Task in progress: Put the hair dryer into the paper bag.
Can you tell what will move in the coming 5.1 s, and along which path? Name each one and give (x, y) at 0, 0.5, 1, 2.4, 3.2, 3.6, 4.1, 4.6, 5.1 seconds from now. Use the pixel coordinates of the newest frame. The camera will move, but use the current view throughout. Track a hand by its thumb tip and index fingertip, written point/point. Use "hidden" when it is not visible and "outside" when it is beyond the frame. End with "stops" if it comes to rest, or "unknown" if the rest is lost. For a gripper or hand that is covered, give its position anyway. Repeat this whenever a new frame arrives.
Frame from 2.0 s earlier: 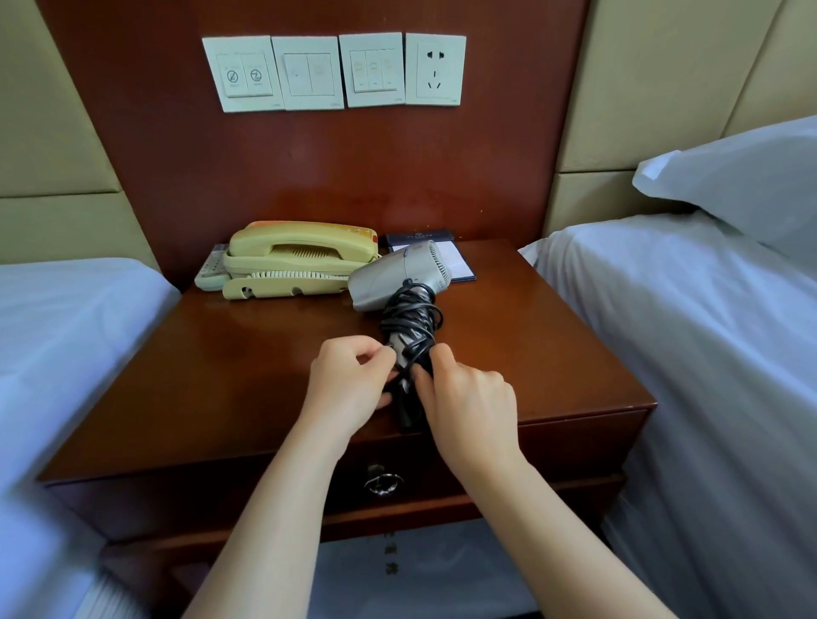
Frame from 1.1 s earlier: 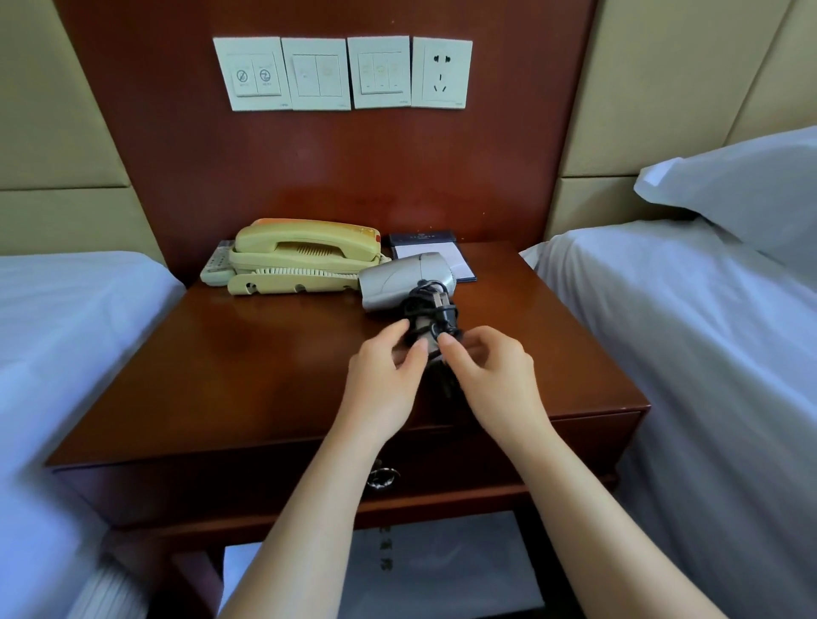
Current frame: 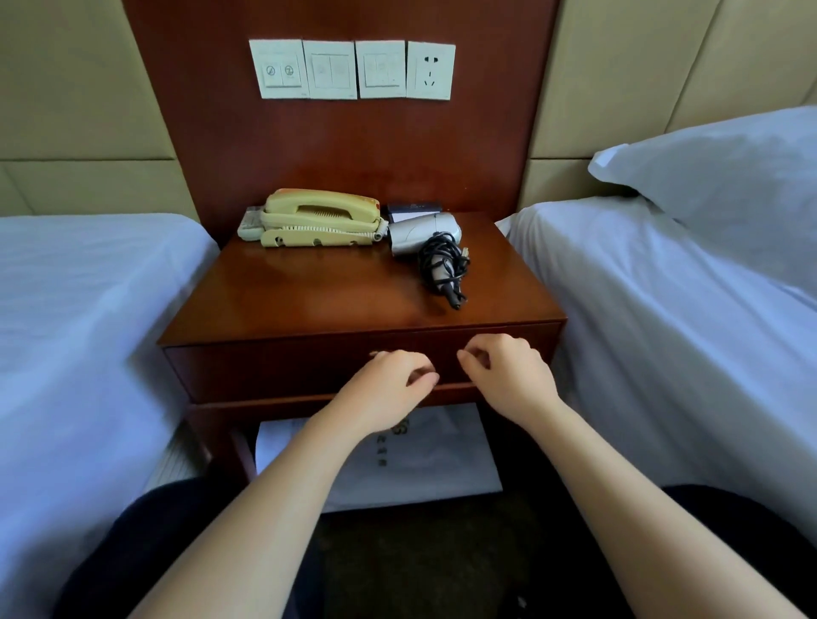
white paper bag with gold logo: (389, 456) (389, 456) (389, 456) (365, 448) (320, 224) outside (256, 161) (271, 234) (271, 240)
left hand: (438, 371)/(440, 381) (396, 469)/(396, 485) (365, 518)/(336, 546) (266, 443)/(257, 437) (132, 13)/(131, 43) outside (135, 185)/(154, 191) (192, 297)/(199, 301) (286, 279)/(259, 304)
right hand: (460, 346)/(462, 357) (451, 463)/(455, 482) (414, 512)/(427, 522) (444, 429)/(438, 436) (465, 68)/(477, 99) outside (323, 154)/(314, 193) (373, 264)/(372, 268) (426, 230)/(402, 216)

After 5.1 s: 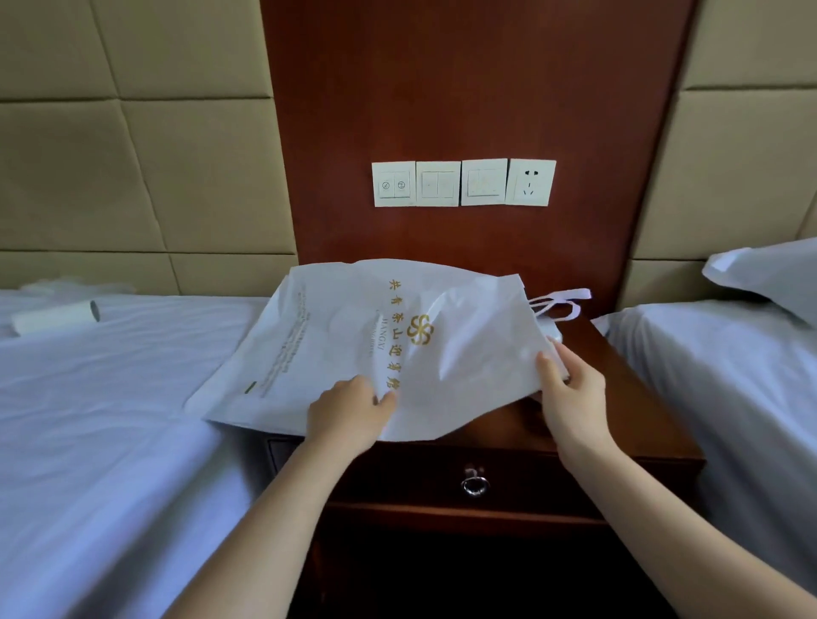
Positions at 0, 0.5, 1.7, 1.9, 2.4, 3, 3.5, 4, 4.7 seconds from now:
silver hair dryer with black cord: (543, 358) (543, 358) (543, 358) (543, 358) (546, 371) (554, 370) (569, 388) (622, 325) (590, 398)
white paper bag with gold logo: (383, 347) (359, 385) (360, 377) (360, 379) (373, 386) (366, 389) (375, 390) (385, 396) (400, 396)
left hand: (392, 386)/(366, 412) (463, 335)/(490, 355) (422, 346)/(419, 357) (426, 337)/(412, 358) (422, 333)/(412, 350) (409, 340)/(410, 362) (426, 346)/(426, 372) (442, 349)/(439, 388) (467, 339)/(456, 364)
right hand: (541, 351)/(518, 336) (471, 362)/(436, 361) (517, 365)/(516, 392) (578, 352)/(557, 392) (541, 351)/(584, 358) (550, 371)/(578, 354) (556, 419)/(594, 392) (621, 344)/(616, 357) (621, 436)/(607, 410)

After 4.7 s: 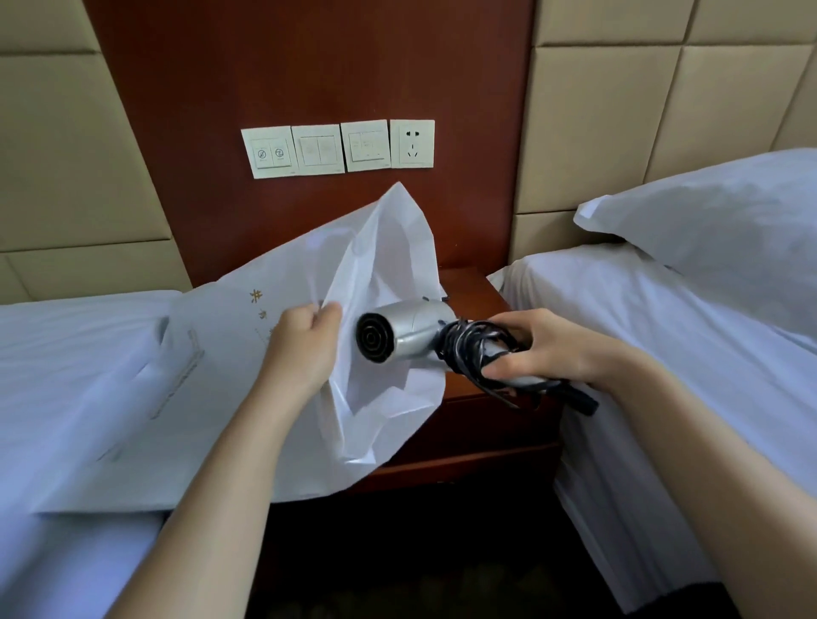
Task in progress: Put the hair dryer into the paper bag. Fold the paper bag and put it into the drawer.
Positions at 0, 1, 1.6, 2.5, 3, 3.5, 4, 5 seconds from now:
silver hair dryer with black cord: (449, 342) (413, 363) (292, 356) (240, 340) (226, 338) (160, 362) hidden hidden
white paper bag with gold logo: (262, 370) (313, 373) (264, 358) (129, 365) (98, 389) (163, 462) (176, 608) (268, 493)
left hand: (333, 303)/(317, 328) (248, 172)/(236, 254) (156, 157)/(56, 202) outside outside (33, 251)/(27, 302) outside/(174, 567) (165, 412)/(146, 405)
right hand: (481, 372)/(471, 351) (419, 388)/(452, 384) (272, 344)/(292, 346) (236, 366)/(248, 360) (214, 356)/(219, 372) (222, 383)/(225, 400) (364, 398)/(352, 457) (375, 377)/(374, 393)

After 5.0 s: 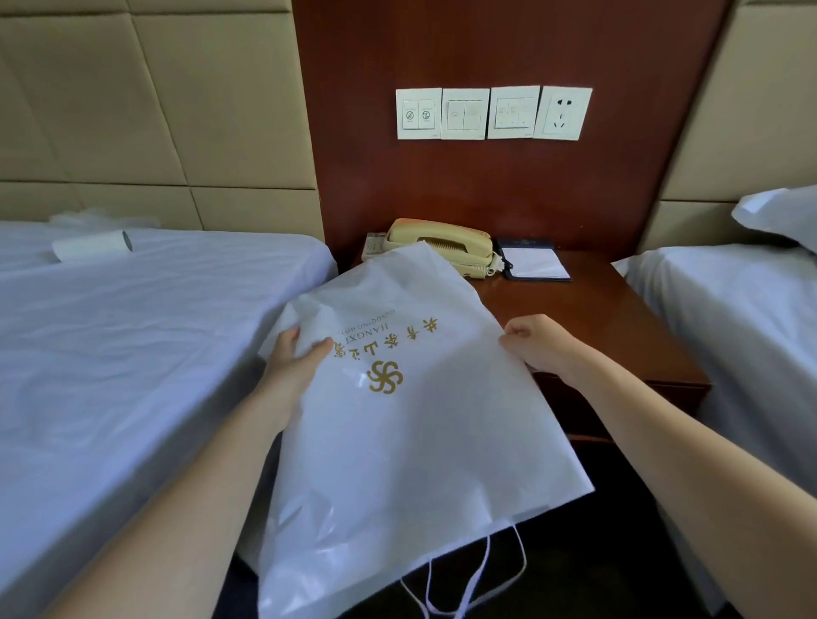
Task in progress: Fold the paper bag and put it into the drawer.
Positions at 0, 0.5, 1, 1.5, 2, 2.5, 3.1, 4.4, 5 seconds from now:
white paper bag with gold logo: (402, 421) (500, 414) (542, 410) (541, 413) (528, 425) (523, 444) (544, 454) (506, 281) (513, 306)
left hand: (329, 336)/(309, 328) (429, 332)/(410, 300) (490, 324)/(478, 308) (441, 303)/(446, 308) (444, 421)/(441, 426) (374, 445)/(368, 444) (350, 474)/(393, 472) (426, 265)/(396, 248) (391, 289)/(363, 281)
right hand: (508, 340)/(506, 355) (621, 342)/(626, 362) (642, 346)/(640, 373) (646, 357)/(644, 388) (636, 436)/(633, 446) (698, 477)/(685, 474) (738, 520)/(703, 497) (592, 261)/(594, 253) (619, 300)/(634, 288)

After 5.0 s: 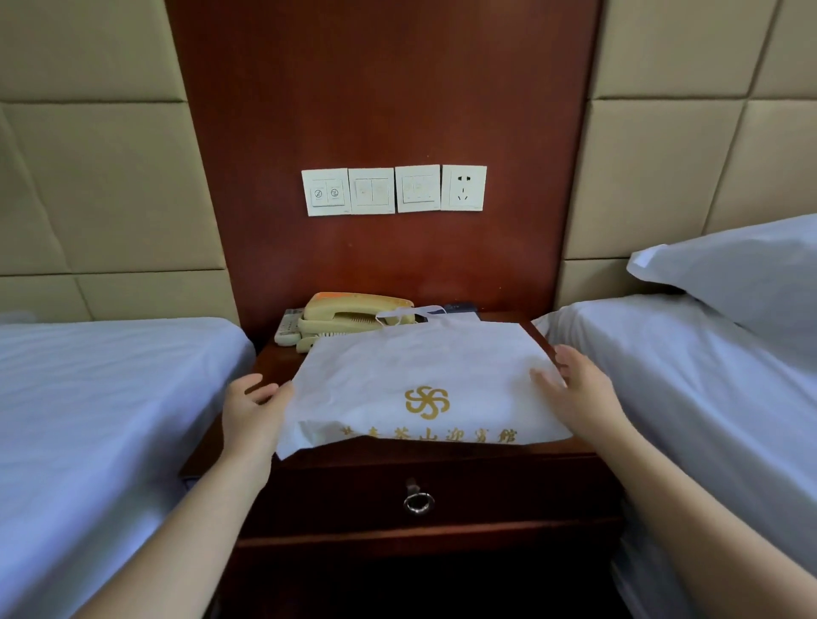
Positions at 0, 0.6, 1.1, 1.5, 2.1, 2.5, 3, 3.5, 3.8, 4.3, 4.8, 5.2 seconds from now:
white paper bag with gold logo: (428, 385) (425, 387) (417, 385) (417, 388) (427, 410) (420, 405) (419, 419) (420, 392) (424, 379) (430, 385) stops
left hand: (291, 380)/(262, 372) (296, 384)/(289, 410) (278, 382)/(290, 387) (270, 386)/(265, 417) (303, 393)/(285, 423) (287, 394)/(282, 401) (390, 397)/(388, 362) (419, 404)/(394, 359) (412, 390)/(386, 354) (431, 470)/(420, 426) (374, 546)/(352, 482) (363, 524)/(336, 458)
right hand: (532, 369)/(546, 354) (567, 366)/(554, 372) (552, 369)/(549, 386) (560, 344)/(558, 365) (544, 371)/(552, 406) (537, 351)/(537, 355) (484, 373)/(479, 337) (457, 381)/(467, 343) (466, 367)/(492, 339) (509, 435)/(519, 401) (433, 501)/(434, 501) (423, 494)/(414, 519)

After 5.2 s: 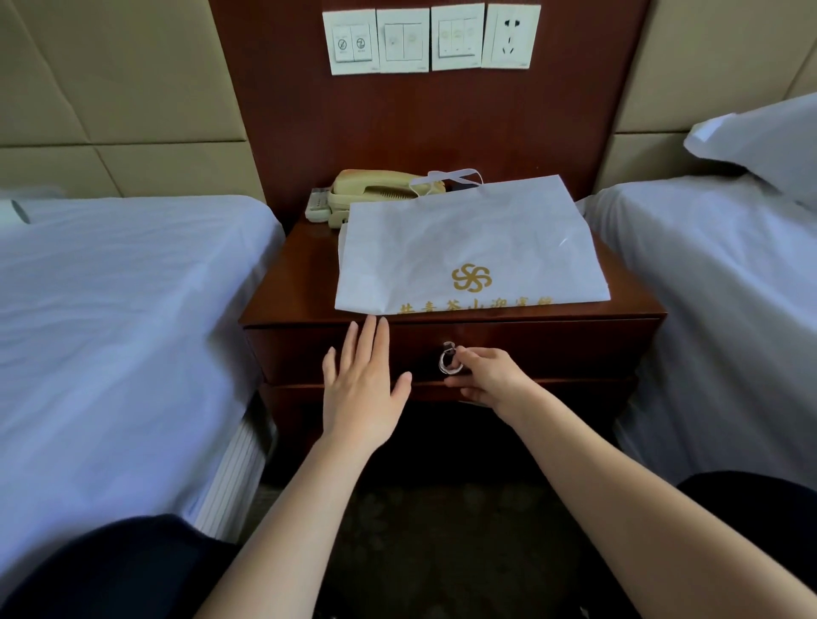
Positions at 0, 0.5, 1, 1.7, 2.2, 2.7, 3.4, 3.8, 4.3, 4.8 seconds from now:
white paper bag with gold logo: (470, 249) (470, 249) (470, 249) (470, 249) (461, 257) (456, 260) (472, 408) (504, 466) (484, 411) (473, 420)
wooden drawer with ring pull: (451, 354) (465, 433) (470, 501) (475, 550) stops
left hand: (405, 365)/(379, 312) (413, 415)/(405, 397) (422, 535)/(424, 533) (404, 288)/(404, 311) (383, 240)/(329, 239) (349, 233)/(352, 234) (289, 352)/(295, 357) (329, 411)/(328, 420) (347, 376)/(341, 359) (342, 409)/(324, 391)
right hand: (457, 348)/(449, 365) (532, 395)/(524, 409) (526, 495)/(597, 545) (529, 290)/(540, 322) (530, 225)/(577, 226) (533, 233)/(543, 244) (643, 341)/(638, 359) (653, 423)/(658, 434) (611, 372)/(609, 370) (583, 388)/(594, 377)

